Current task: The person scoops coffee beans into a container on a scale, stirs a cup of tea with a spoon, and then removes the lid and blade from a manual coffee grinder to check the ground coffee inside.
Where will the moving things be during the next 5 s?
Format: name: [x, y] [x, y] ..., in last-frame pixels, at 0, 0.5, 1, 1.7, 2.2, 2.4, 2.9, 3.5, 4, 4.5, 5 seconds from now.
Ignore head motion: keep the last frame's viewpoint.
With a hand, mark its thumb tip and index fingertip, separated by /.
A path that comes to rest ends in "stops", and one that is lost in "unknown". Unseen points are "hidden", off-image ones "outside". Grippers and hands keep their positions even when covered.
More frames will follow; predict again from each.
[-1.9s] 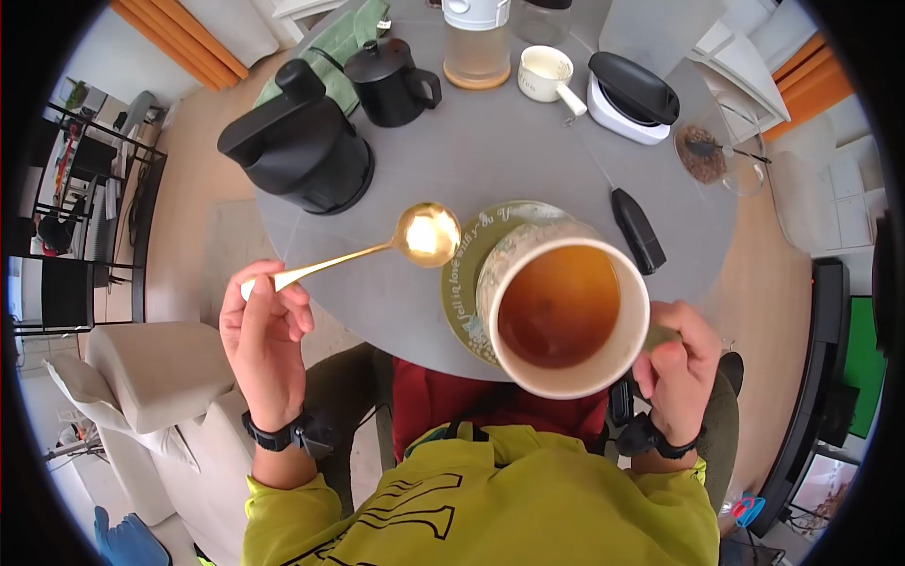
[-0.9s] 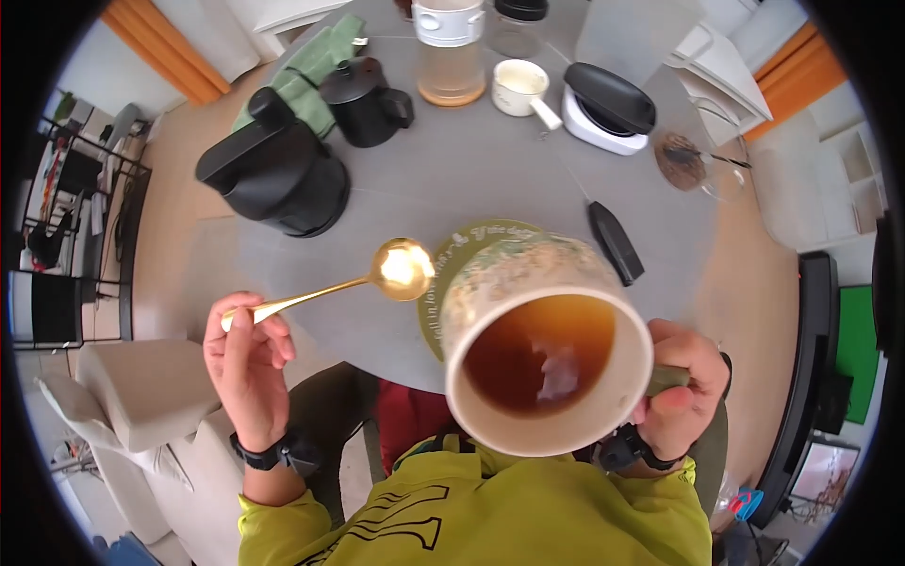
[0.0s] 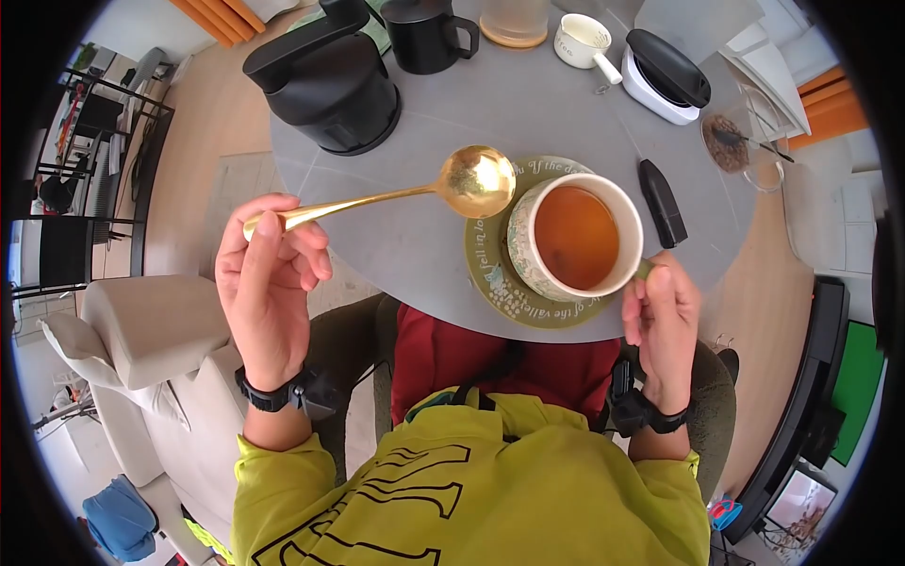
gold spoon: [389, 195] [393, 200] [419, 212] [554, 243] [535, 262] [557, 238] [534, 250] [533, 253] [524, 230] [552, 214] [553, 241]
left hand: [259, 214]/[289, 195] [261, 216]/[292, 196] [296, 228]/[325, 208] [507, 228]/[527, 220] [489, 242]/[500, 232] [510, 216]/[526, 212] [490, 221]/[501, 217] [489, 219]/[497, 219] [482, 208]/[484, 199] [514, 202]/[521, 192] [512, 217]/[523, 212]
right hand: [661, 263]/[639, 292] [636, 262]/[619, 295] [618, 277]/[612, 278] [686, 326]/[683, 306] [706, 324]/[699, 310] unknown

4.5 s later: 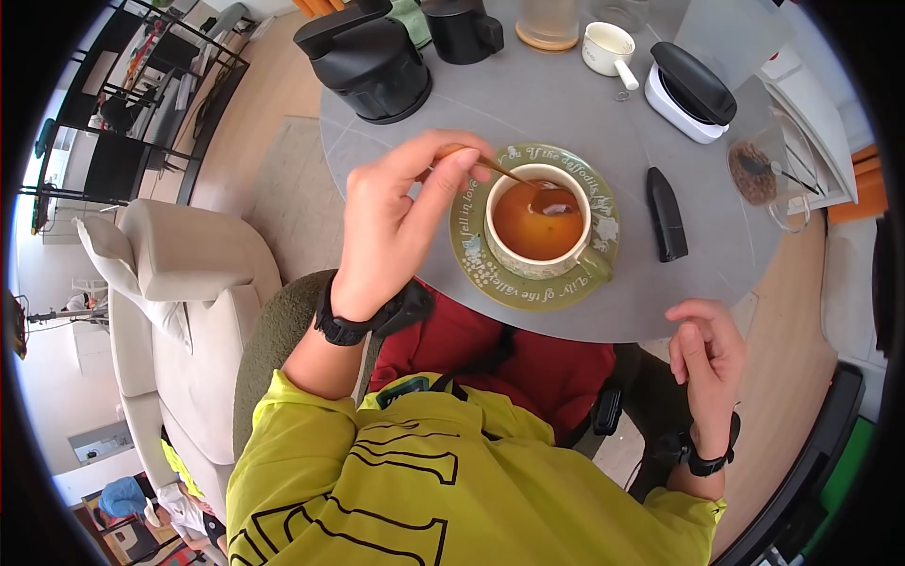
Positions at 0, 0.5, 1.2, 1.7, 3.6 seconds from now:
gold spoon: [506, 173] [508, 201] [510, 197] [483, 210] [483, 184]
left hand: [467, 155]/[481, 151] [468, 169]/[485, 171] [466, 170]/[481, 167] [446, 174]/[459, 177] [444, 164]/[456, 160]

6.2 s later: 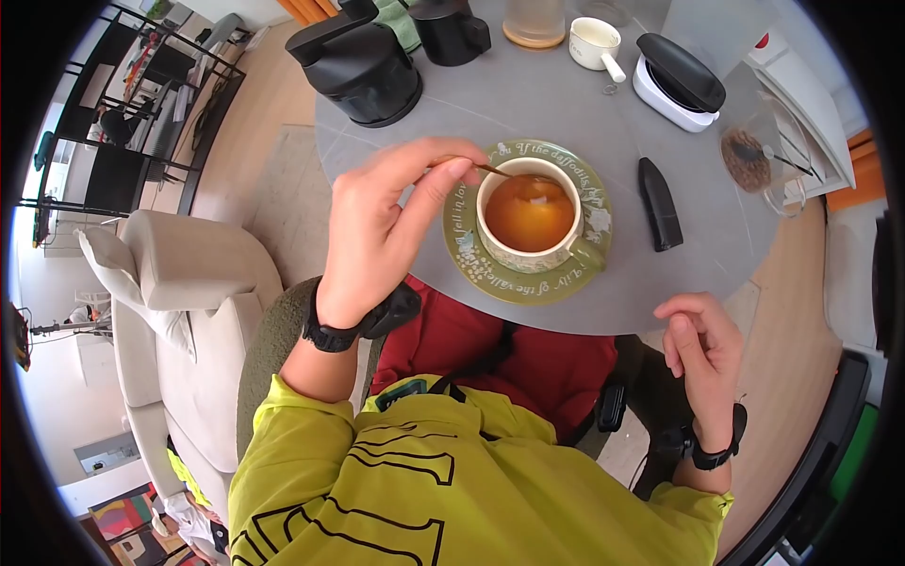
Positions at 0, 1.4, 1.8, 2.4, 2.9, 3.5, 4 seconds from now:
gold spoon: [495, 171] [493, 168] [479, 202] [468, 185] [442, 196] [457, 201] [429, 184]
left hand: [456, 162]/[472, 158] [447, 158]/[463, 154] [443, 176]/[458, 175] [416, 176]/[434, 170] [379, 208]/[402, 191] [384, 209]/[409, 191] [337, 172]/[369, 158]

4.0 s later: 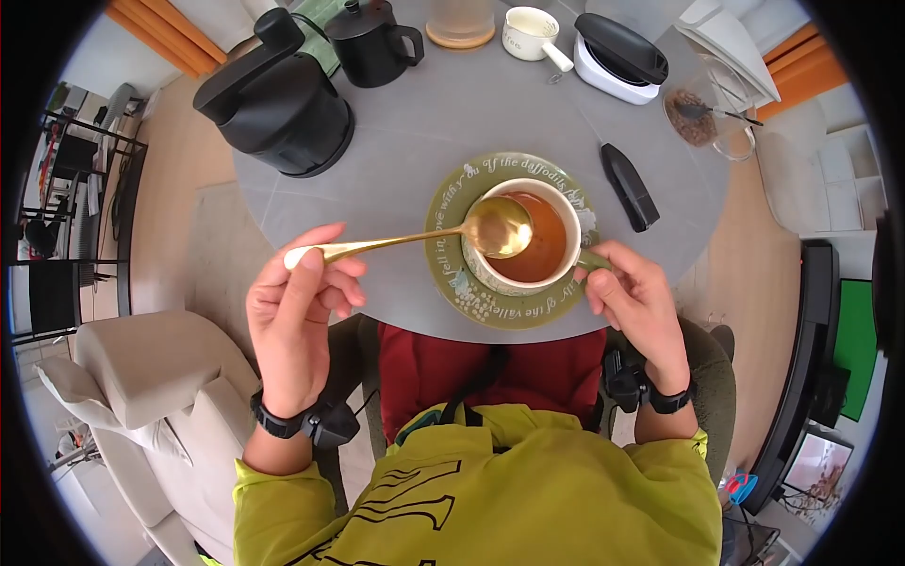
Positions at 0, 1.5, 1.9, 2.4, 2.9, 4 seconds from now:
gold spoon: [417, 238] [345, 213] [348, 213] [335, 205] hidden [419, 241]
floral teacup with green handle: [525, 238] [568, 289] [577, 293] [580, 205] [526, 232] [521, 237]
left hand: [305, 253]/[335, 224] [229, 240]/[260, 230] [227, 237]/[259, 227] [219, 242]/[249, 219] unknown
right hand: [583, 274]/[580, 270] [693, 353]/[661, 322] [714, 356]/[668, 331] [701, 249]/[654, 268] [623, 248]/[601, 280] [613, 285]/[612, 255]

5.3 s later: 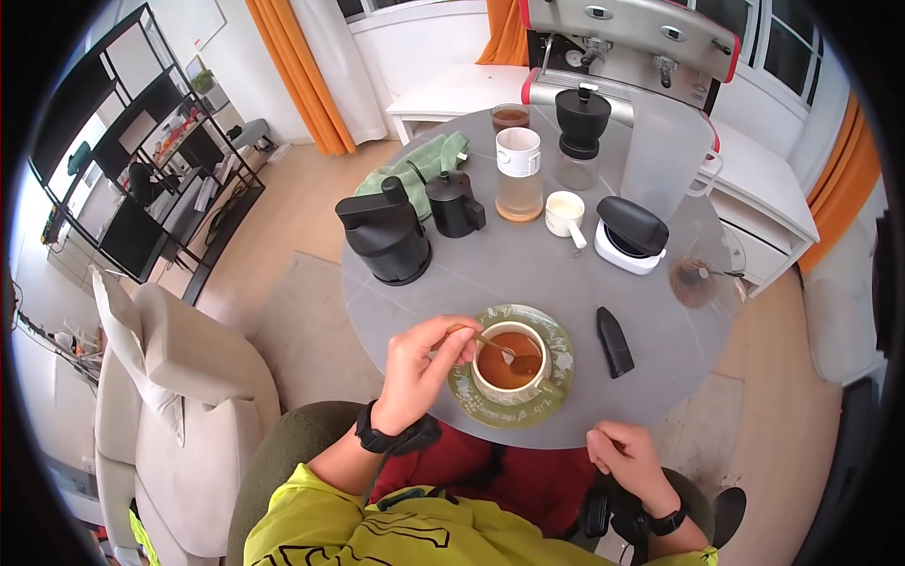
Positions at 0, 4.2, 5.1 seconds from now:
gold spoon: [495, 347] [475, 330] [462, 347]
left hand: [465, 332]/[476, 328] [444, 325]/[453, 320] [439, 329]/[445, 326]

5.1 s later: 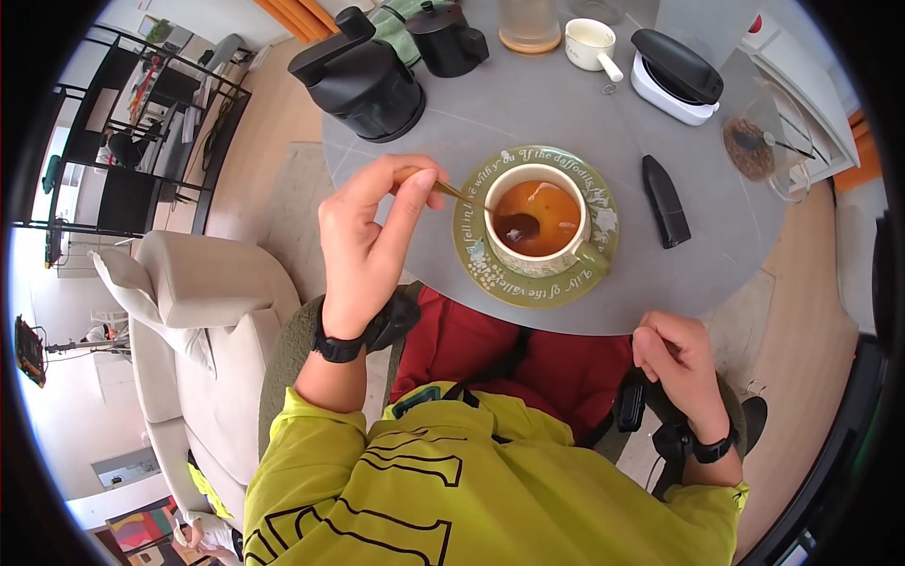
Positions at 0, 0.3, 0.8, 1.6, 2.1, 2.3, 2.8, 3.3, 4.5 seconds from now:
gold spoon: [467, 200] [504, 196] [479, 209] [495, 207] [473, 211] [500, 209] [471, 211] [480, 180] [454, 207]
left hand: [430, 177]/[439, 173] [457, 176]/[473, 174] [437, 179]/[450, 178] [450, 188]/[465, 184] [428, 186]/[439, 184] [455, 188]/[470, 186] [428, 187]/[441, 184] [433, 178]/[444, 172] [380, 219]/[403, 204]

